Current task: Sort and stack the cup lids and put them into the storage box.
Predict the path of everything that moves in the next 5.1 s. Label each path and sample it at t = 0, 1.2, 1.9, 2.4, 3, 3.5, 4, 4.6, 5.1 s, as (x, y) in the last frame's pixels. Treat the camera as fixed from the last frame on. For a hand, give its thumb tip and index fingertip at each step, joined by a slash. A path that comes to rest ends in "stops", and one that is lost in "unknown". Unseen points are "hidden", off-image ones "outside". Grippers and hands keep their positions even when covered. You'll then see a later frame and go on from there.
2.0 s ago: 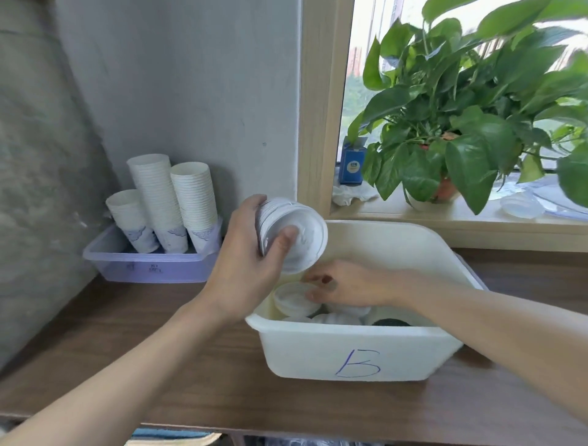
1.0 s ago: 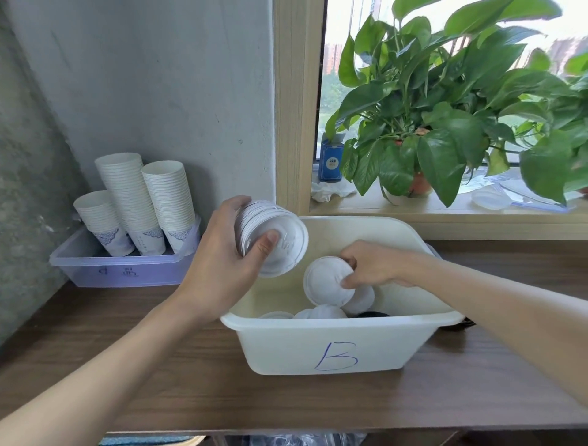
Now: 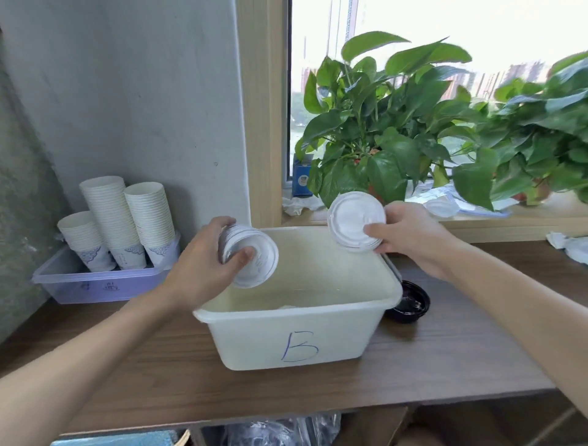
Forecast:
tall stack of white lids: (249, 256) (258, 243) (247, 263) (241, 277) (241, 278) (282, 278) (289, 278) (268, 283) (268, 283)
short stack of white lids: (356, 222) (397, 275) stops
left hand: (252, 250)/(236, 221) (263, 234)/(249, 216) (245, 254)/(242, 230) (242, 267)/(243, 237) stops
right hand: (363, 228)/(365, 224) (299, 227)/(303, 210) (258, 263)/(260, 255) (255, 274)/(259, 279) (253, 277)/(258, 284) (290, 275)/(296, 282) (302, 271)/(311, 269) (262, 307)/(250, 288) (279, 324)/(245, 303)

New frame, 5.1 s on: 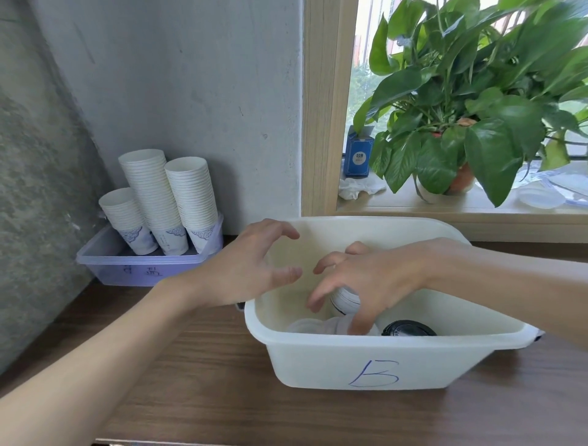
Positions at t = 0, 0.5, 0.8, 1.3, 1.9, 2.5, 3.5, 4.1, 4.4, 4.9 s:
stack of wide white lids: (347, 326) (347, 326) (351, 321) (324, 296) (298, 226) (246, 229) (247, 233) (238, 250) (239, 282) (419, 280)
white cup lid: (305, 327) (305, 327) (305, 327) (305, 327) (305, 327) (296, 312) (295, 282) (283, 216) (253, 260) (472, 265)
left hand: (300, 266)/(302, 232) (302, 267)/(303, 235) (301, 266)/(302, 237) (294, 234)/(299, 234) (309, 257)/(299, 197) (238, 259)/(240, 227) (239, 265)/(241, 231) (234, 292)/(236, 246) (234, 318)/(207, 235) (409, 317)/(460, 240)
right hand: (347, 341)/(304, 309) (352, 341)/(307, 314) (343, 343)/(323, 325) (336, 293)/(330, 274) (312, 244)/(308, 217) (282, 311)/(284, 263) (295, 302)/(298, 268) (267, 239)/(281, 154) (235, 271)/(261, 171) (399, 331)/(397, 220)

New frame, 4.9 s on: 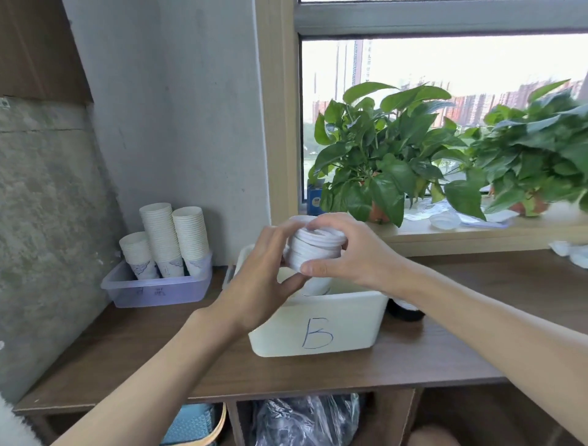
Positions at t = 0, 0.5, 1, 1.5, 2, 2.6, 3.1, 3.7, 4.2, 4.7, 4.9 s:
cream storage box marked B: (314, 299) (314, 299) (314, 299) (314, 299) (314, 299) (314, 299) (314, 299) (314, 299) (314, 299) (304, 292) (294, 285)
stack of wide white lids: (314, 253) (461, 309) (449, 333) (445, 336) stops
white cup lid: (320, 235) (464, 297) (452, 322) stops
stack of black lids: (335, 301) (335, 301) (335, 301) (335, 301) (335, 301) (334, 310) (334, 308) (336, 297) (337, 271) (346, 262) (335, 248)
left hand: (312, 272)/(314, 226) (363, 309)/(373, 288) (359, 306)/(349, 294) (303, 294)/(290, 291) (289, 274)/(291, 277) (288, 277)/(293, 281) (287, 275)/(294, 281) (286, 275)/(292, 282) (316, 299)/(282, 298) (303, 295)/(264, 297) (290, 285)/(255, 291)
right hand: (298, 269)/(302, 225) (446, 327)/(454, 297) (436, 341)/(447, 298) (336, 257)/(335, 248) (315, 289)/(326, 295) (332, 311)/(336, 313) (332, 312)/(350, 315) (331, 305)/(357, 295) (332, 283)/(348, 288) (337, 288)/(341, 274) (323, 280)/(328, 260)

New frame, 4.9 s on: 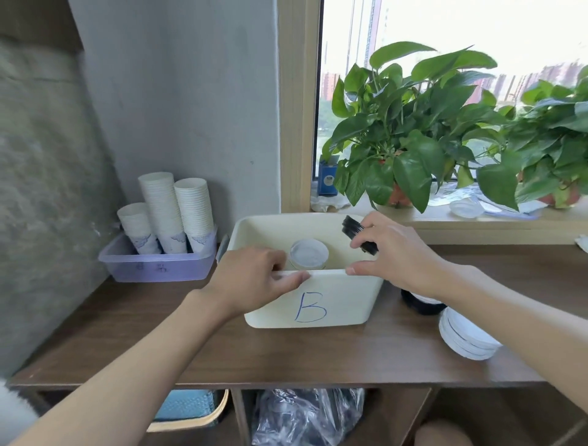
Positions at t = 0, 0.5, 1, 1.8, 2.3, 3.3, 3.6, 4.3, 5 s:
cream storage box marked B: (308, 271) (285, 249) (275, 240) (278, 245) stops
short stack of white lids: (427, 298) (427, 298) (427, 298) (427, 298) (430, 284) (382, 268) (364, 282) (371, 285) (371, 285)
stack of black lids: (359, 235) (330, 210) (317, 205) (325, 327) (345, 322) (335, 308) (330, 304) (333, 307) (313, 317)
black cup lid: hidden hidden hidden hidden hidden hidden hidden (419, 272) (319, 311)
left hand: (306, 272)/(265, 276) (273, 250)/(255, 236) (260, 237)/(248, 224) (312, 306)/(319, 311) (342, 324)/(334, 301) (336, 308)/(324, 289) (330, 302)/(316, 285) (332, 305)/(318, 284) (303, 298)/(318, 306)
right hand: (342, 269)/(348, 246) (312, 244)/(320, 219) (298, 234)/(308, 213) (330, 365)/(330, 353) (410, 306)/(429, 263) (372, 290)/(374, 243) (353, 300)/(358, 256) (408, 293)/(412, 249) (306, 340)/(313, 272)

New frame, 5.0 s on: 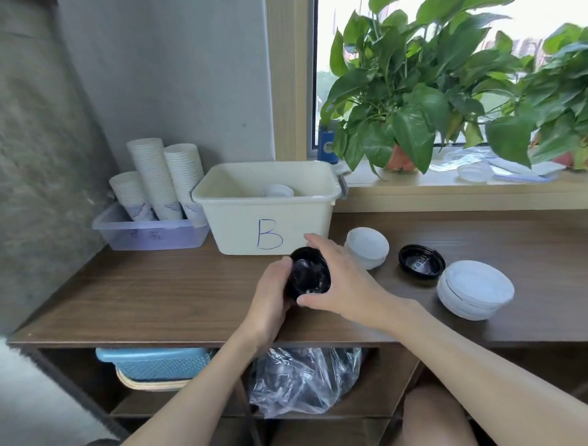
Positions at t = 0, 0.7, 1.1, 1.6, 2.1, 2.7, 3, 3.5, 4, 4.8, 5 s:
black cup lid: (309, 271) (301, 282) (302, 285) (294, 278) (303, 285) (296, 279) (298, 281) (299, 275) stops
left hand: (293, 259)/(309, 268) (290, 277)/(293, 265) (289, 284)/(294, 270) (284, 274)/(289, 259) (290, 285)/(303, 269) (285, 273)/(288, 261) (289, 278)/(290, 270) (289, 276)/(289, 260) (289, 274)/(287, 266) (290, 274)/(288, 264) (300, 271)/(298, 256)
right hand: (295, 300)/(302, 232) (307, 276)/(306, 265) (309, 283)/(306, 271) (301, 271)/(294, 260) (310, 279)/(311, 276) (301, 272)/(297, 259) (305, 277)/(302, 271) (304, 269)/(302, 259) (307, 269)/(304, 259) (305, 269)/(300, 259) (310, 272)/(304, 258)

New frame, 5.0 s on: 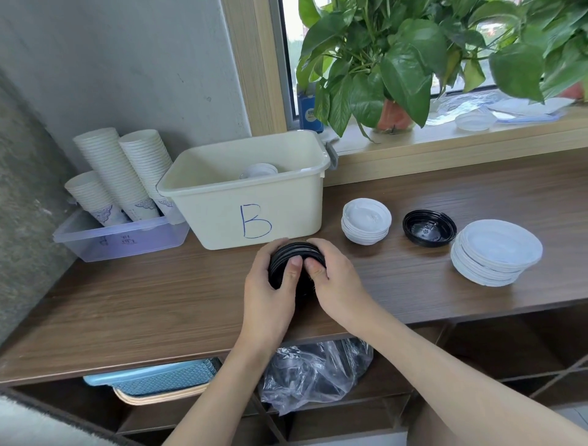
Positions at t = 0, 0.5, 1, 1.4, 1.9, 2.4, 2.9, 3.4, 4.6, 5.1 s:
stack of black lids: (297, 269) (296, 276) (296, 270) (295, 275) (298, 279) (303, 279) (297, 280) (301, 288) (306, 276) (304, 276)
black cup lid: (297, 266) (296, 272) (296, 266) (295, 272) (299, 278) (304, 279) (298, 281) (302, 288) hidden hidden
black cup lid: (429, 227) (429, 227) (429, 227) (429, 227) (429, 227) (431, 227) (388, 263) (342, 272) (308, 280) (306, 281)
left hand: (294, 259)/(290, 241) (291, 265)/(291, 256) (291, 259)/(288, 238) (288, 266)/(288, 255) (293, 264)/(287, 256) (297, 263)/(291, 257) (293, 263)/(293, 253) (294, 264)/(303, 261) (293, 274)/(296, 252) (297, 268)/(295, 250)
right hand: (306, 257)/(297, 242) (305, 263)/(301, 259) (304, 260)/(297, 247) (304, 264)/(302, 261) (313, 261)/(312, 244) (395, 247)/(410, 226) (386, 271)/(382, 271) (361, 268)/(366, 246) (313, 273)/(311, 252) (306, 265)/(304, 248)

